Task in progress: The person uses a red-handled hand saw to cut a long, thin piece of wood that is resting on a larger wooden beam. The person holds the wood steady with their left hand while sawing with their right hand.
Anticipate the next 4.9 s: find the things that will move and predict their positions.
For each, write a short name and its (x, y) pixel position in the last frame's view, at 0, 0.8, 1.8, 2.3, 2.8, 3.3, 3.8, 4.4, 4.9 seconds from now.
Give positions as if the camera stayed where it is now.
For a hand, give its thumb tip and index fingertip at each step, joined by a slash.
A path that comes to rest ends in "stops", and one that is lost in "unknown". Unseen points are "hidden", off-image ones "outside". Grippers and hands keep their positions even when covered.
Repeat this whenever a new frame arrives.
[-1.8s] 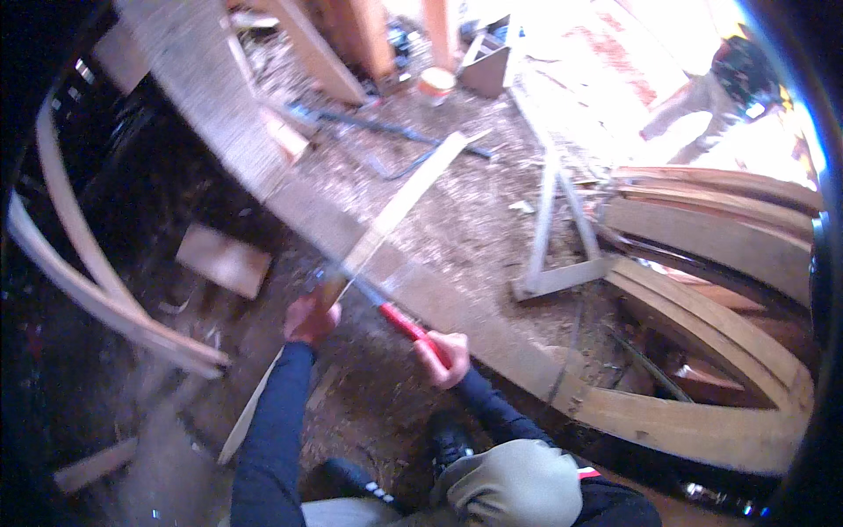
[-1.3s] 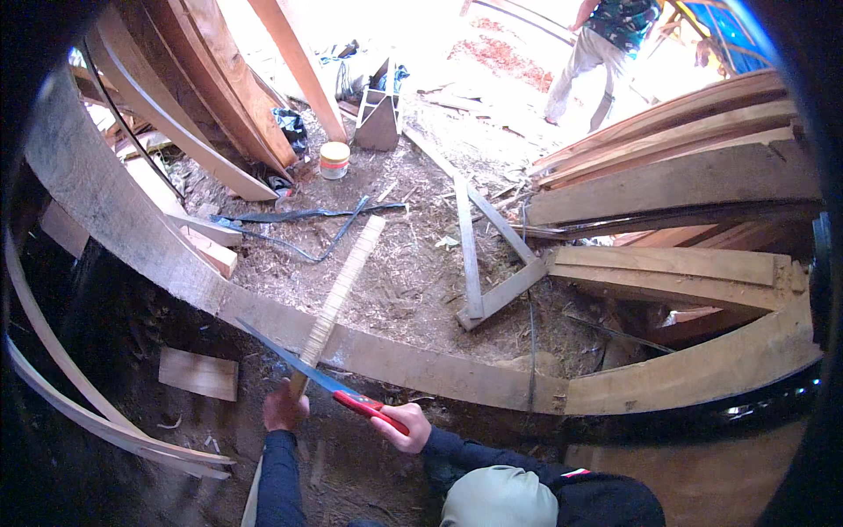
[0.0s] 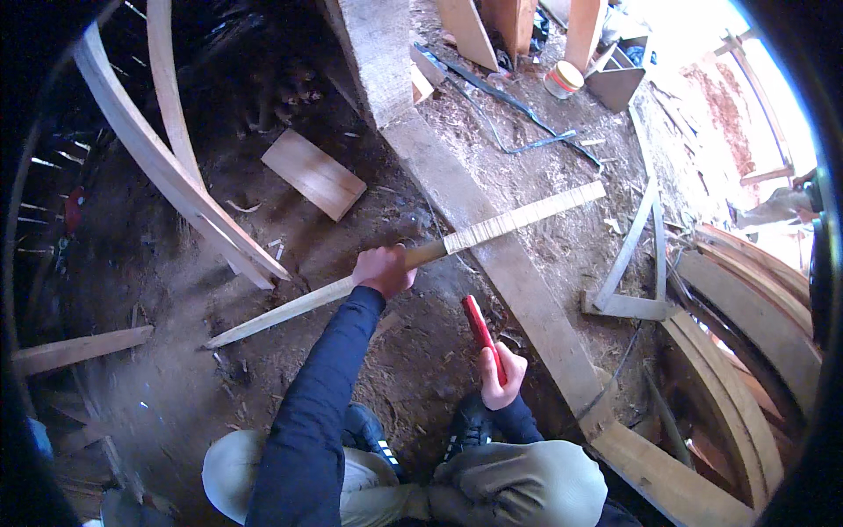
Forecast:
red-handled hand saw: (470, 302) (474, 301) (472, 305) (467, 308) (471, 331) (486, 355) (506, 336) (509, 326) (551, 296)
right hand: (482, 351)/(484, 362) (484, 350)/(486, 362) (481, 350)/(485, 355) (477, 353)/(483, 365) (484, 372)/(483, 376) (495, 395)/(495, 401) (509, 415)/(528, 410) (518, 412)/(537, 407) (556, 402)/(566, 385)

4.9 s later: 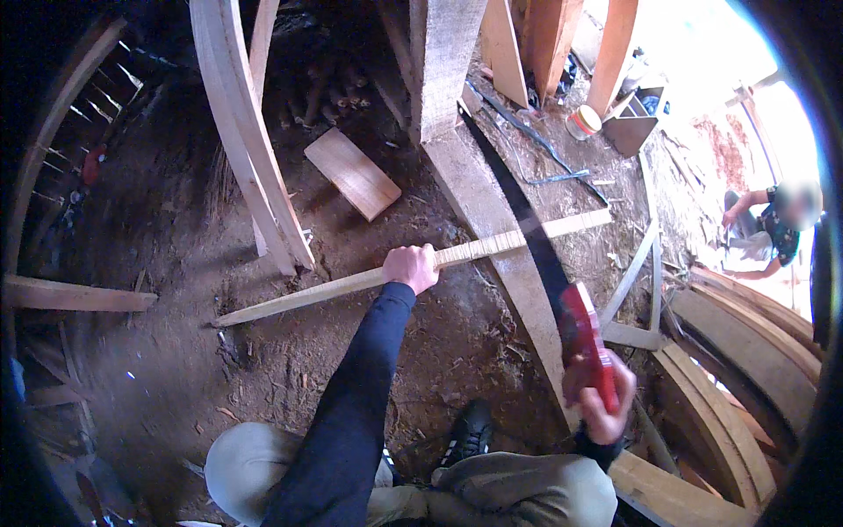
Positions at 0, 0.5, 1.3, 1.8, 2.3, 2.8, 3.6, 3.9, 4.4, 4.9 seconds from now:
red-handled hand saw: (574, 292) (497, 296) (489, 298) (487, 304) (484, 298) (489, 293) (495, 307) (481, 307) (489, 307) (499, 336)
right hand: (577, 383)/(582, 374) (506, 339)/(504, 351) (494, 344)/(493, 353) (494, 341)/(488, 355) (474, 366)/(485, 350) (477, 362)/(495, 337) (491, 348)/(497, 359) (465, 361)/(481, 365) (487, 350)/(490, 353) (494, 379)/(500, 388)

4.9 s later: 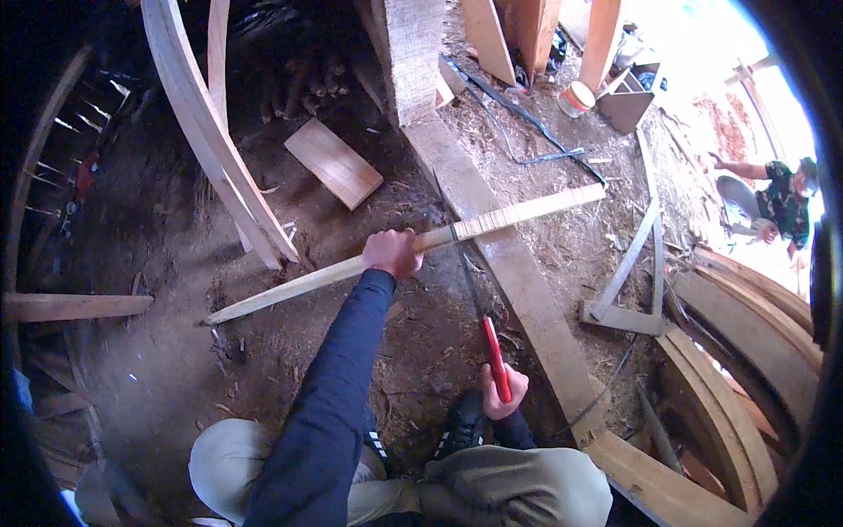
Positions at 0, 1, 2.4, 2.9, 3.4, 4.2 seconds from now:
red-handled hand saw: (487, 323) (489, 346) (476, 273) (472, 282) (472, 277) (471, 309)
left hand: (420, 251)/(407, 243) (427, 237)/(419, 231) (433, 245)/(422, 239) stops
right hand: (483, 368)/(490, 378) (486, 390)/(491, 398) (476, 327)/(477, 331) (470, 335)/(476, 341) (473, 330)/(476, 334) (465, 362)/(468, 364)

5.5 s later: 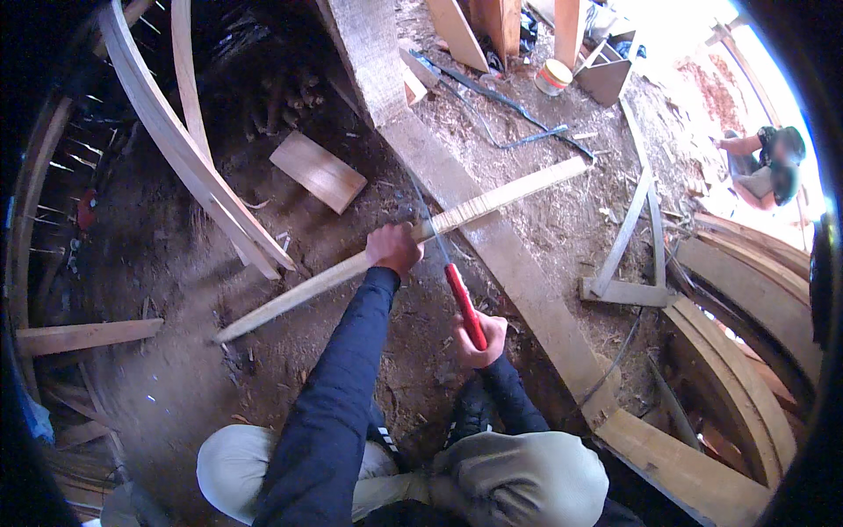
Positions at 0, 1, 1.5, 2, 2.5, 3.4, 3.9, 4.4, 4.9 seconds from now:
red-handled hand saw: (450, 270) (448, 284) (467, 315) (458, 295) (440, 248) (440, 247) (453, 280) (456, 298) (450, 304)
right hand: (457, 328)/(459, 322) (451, 339)/(456, 338) (467, 361)/(470, 355) (463, 347)/(466, 346) (448, 307)/(454, 306) (448, 308)/(454, 305) (462, 341)/(464, 340) (459, 355)/(468, 355) (452, 361)/(458, 358)

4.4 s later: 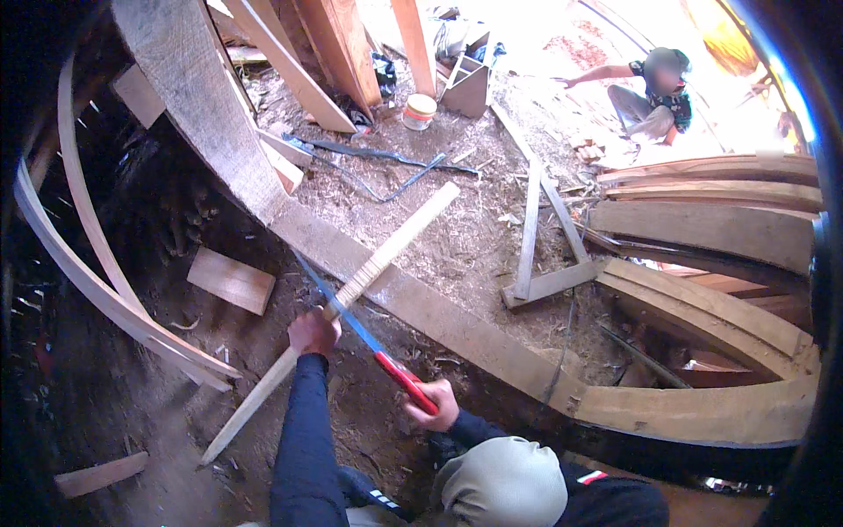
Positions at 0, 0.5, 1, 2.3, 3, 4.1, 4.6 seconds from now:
red-handled hand saw: (382, 357) (379, 364) (375, 358) (372, 353) (358, 330) (376, 352) (360, 324)
long thin wooden stick: (329, 311) (341, 318) (336, 318) (338, 318) (352, 317) (343, 317) (334, 323)
left hand: (332, 319)/(318, 317) (340, 330)/(327, 327) (334, 326)/(325, 324) (341, 326)/(330, 324) (349, 333)/(339, 331) (346, 326)/(332, 326) (347, 324)/(334, 322)
right hand: (404, 406)/(412, 403) (401, 412)/(405, 408) (398, 403)/(404, 400) (397, 402)/(401, 395) (380, 379)/(386, 373) (398, 401)/(405, 400) (385, 374)/(391, 376)

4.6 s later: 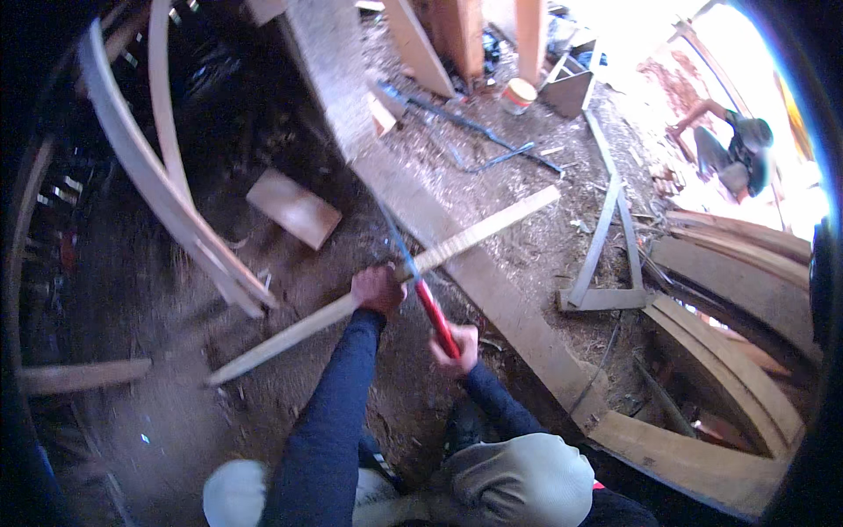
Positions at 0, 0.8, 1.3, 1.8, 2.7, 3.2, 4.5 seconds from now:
red-handled hand saw: (421, 285) (422, 282) (427, 299) (445, 332) (458, 339) (437, 314) (474, 329)
right hand: (433, 341)/(438, 344) (434, 338)/(442, 341) (437, 354)/(442, 349) (454, 381)/(459, 384) (465, 386)/(470, 388) (447, 366)/(451, 363) (477, 388)/(492, 390)

